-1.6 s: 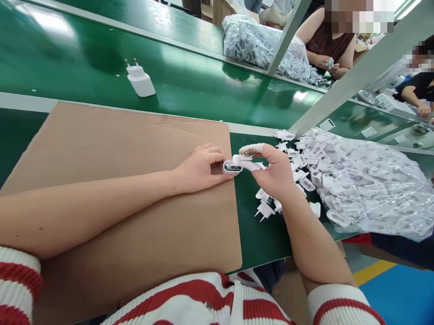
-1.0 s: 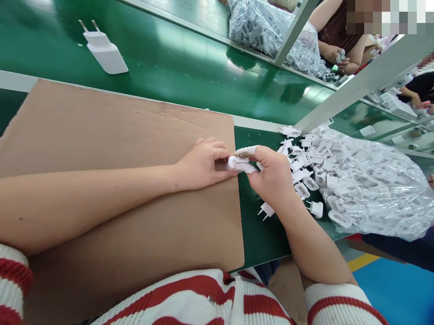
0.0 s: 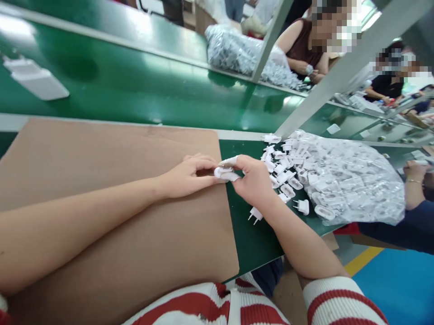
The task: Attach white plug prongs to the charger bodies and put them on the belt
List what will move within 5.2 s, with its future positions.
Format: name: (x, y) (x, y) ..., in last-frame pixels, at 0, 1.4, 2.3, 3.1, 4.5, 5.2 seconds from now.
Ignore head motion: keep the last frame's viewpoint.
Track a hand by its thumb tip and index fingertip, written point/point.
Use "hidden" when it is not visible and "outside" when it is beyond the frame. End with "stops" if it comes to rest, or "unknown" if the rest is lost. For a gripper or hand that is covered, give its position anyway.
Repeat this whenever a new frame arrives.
white charger body: (221, 174) (303, 199) (298, 187) (203, 171) (224, 183) (87, 52)
white plug prong cap: (220, 171) (268, 178) (268, 173) (207, 162) (225, 168) (97, 55)
left hand: (222, 178)/(225, 175) (218, 172)/(206, 160) (222, 174)/(212, 165) (217, 169)/(219, 155) (218, 174)/(219, 162) (132, 98)/(121, 90)
right hand: (229, 171)/(221, 167) (221, 173)/(218, 159) (227, 172)/(221, 172) (228, 171)/(225, 171) (220, 166)/(215, 160) (261, 161)/(256, 155)

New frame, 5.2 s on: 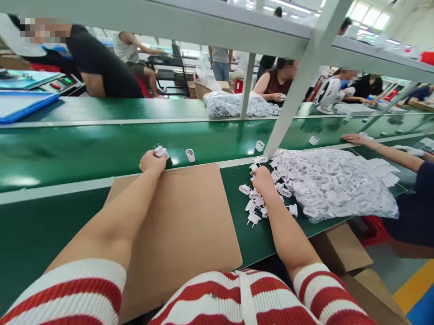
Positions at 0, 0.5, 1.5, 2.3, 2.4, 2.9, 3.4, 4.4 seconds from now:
white charger body: (161, 154) (90, 172) (90, 172) (90, 172) (90, 172) (90, 172) (90, 172) hidden
white plug prong cap: (159, 150) (86, 165) (86, 165) (86, 165) (86, 165) (86, 165) hidden hidden
white charger body: (191, 155) (184, 154) (204, 194) (203, 194) (203, 194) (178, 158) (80, 179) (80, 179)
white plug prong cap: (254, 169) (233, 174) (201, 192) (203, 191) (203, 192) (177, 154) (73, 175) (73, 175)
white charger body: (260, 145) (260, 145) (260, 145) (260, 145) (260, 145) (260, 145) (203, 152) (216, 196)
white plug prong cap: hidden hidden hidden hidden hidden (244, 188) (234, 180) (224, 190)
left hand: (166, 157)/(160, 155) (192, 155)/(189, 153) (226, 197)/(224, 193) (226, 197)/(222, 196) (226, 198)/(224, 196) (187, 156)/(179, 154) (213, 153)/(207, 154) (225, 207)/(219, 192)
right hand: (255, 180)/(251, 176) (244, 163)/(240, 166) (223, 191)/(221, 189) (226, 189)/(224, 193) (224, 190)/(221, 190) (245, 189)/(244, 186) (232, 179)/(239, 173) (224, 189)/(223, 182)

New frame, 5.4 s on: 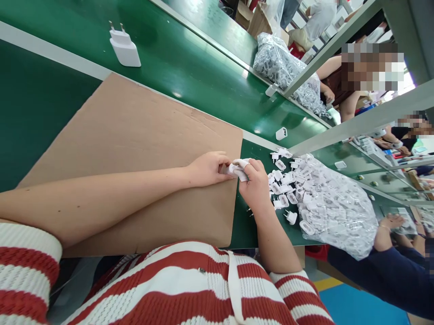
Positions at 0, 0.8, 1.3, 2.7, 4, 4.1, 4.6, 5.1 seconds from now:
white charger body: (232, 170) (229, 169) (230, 170) (238, 173) (192, 82) stops
white plug prong cap: (234, 167) (231, 167) (232, 168) (238, 167) (191, 70) stops
white charger body: (281, 134) (281, 134) (281, 134) (281, 134) (235, 138) (239, 162) (236, 171) (231, 169)
white plug prong cap: hidden hidden hidden hidden (308, 186) (296, 184) (256, 180) (235, 167)
left hand: (235, 177)/(223, 176) (235, 177)/(230, 173) (235, 178)/(229, 174) (236, 178)/(233, 170) (229, 141)/(231, 132) (232, 163)/(235, 154) (236, 177)/(233, 167) (236, 176)/(235, 170)
right hand: (243, 171)/(234, 167) (244, 171)/(237, 167) (245, 173)/(236, 171) (242, 173)/(233, 161) (276, 167)/(273, 160) (272, 164)/(268, 158) (245, 177)/(244, 162) (242, 167)/(239, 157)

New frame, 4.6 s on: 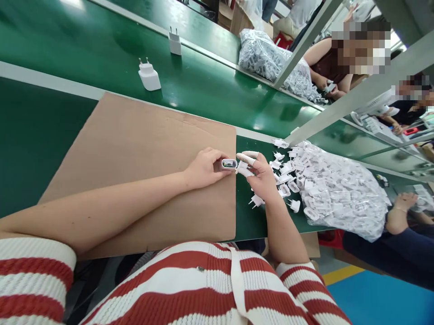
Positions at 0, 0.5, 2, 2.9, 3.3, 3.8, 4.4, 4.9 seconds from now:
white charger body: (229, 164) (218, 161) (217, 163) (210, 103) (194, 96) (171, 84) stops
white plug prong cap: (242, 167) (218, 157) (216, 159) (211, 97) (194, 88) (168, 73) stops
white charger body: hidden (263, 120) (263, 120) (263, 120) (263, 120) (250, 115) (231, 165) (226, 164)
white plug prong cap: hidden hidden hidden hidden (272, 153) (271, 148) (236, 162) (230, 162)
left hand: (233, 171)/(230, 163) (232, 171)/(231, 165) (231, 170)/(223, 170) (209, 112)/(203, 102) (215, 100)/(195, 66) (244, 121)/(242, 116) (235, 171)/(233, 167) (237, 170)/(230, 170)
right hand: (241, 170)/(238, 155) (236, 161)/(233, 152) (237, 166)/(224, 164) (274, 160)/(275, 156) (272, 160)/(273, 153) (273, 147)/(272, 146) (241, 163)/(236, 157) (239, 163)/(231, 159)

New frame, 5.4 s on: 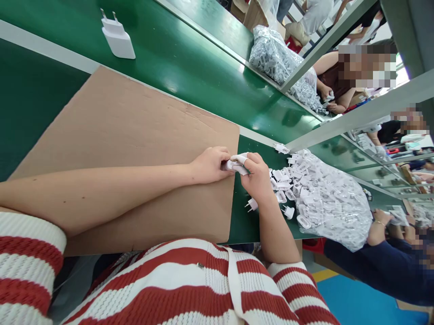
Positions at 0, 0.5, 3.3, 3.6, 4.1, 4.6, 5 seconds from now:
white charger body: (229, 166) (233, 168) (250, 170) (250, 170) (252, 174) (243, 179) (226, 171)
white plug prong cap: (232, 163) (234, 162) (224, 152) (225, 153) (228, 151) (216, 156) (218, 149)
right hand: (242, 165)/(231, 160) (243, 168)/(238, 172) (227, 166)/(225, 157) (229, 168)/(225, 161) (229, 171)/(229, 164) (248, 207)/(258, 188) (251, 208)/(255, 194)

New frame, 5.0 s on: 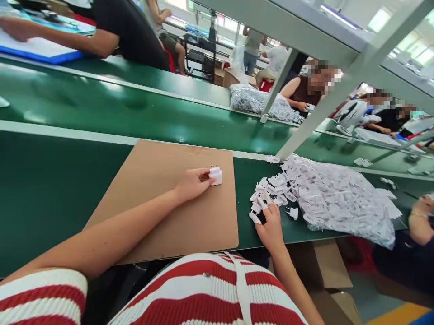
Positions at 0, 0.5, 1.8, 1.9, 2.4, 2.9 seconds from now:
white charger body: (216, 178) (220, 182) (227, 194) (226, 191) (217, 178) (207, 131)
white plug prong cap: (215, 170) (219, 172) (226, 182) (225, 179) (213, 171) (206, 127)
left hand: (216, 178)/(214, 173) (222, 182)/(222, 176) (225, 193)/(232, 189) (224, 189)/(232, 184) (220, 179)/(214, 172) (209, 135)/(203, 130)
right hand: (255, 214)/(256, 200) (244, 198)/(244, 183) (223, 200)/(225, 182) (222, 199)/(225, 180) (247, 179)/(249, 169) (258, 181)/(256, 173)

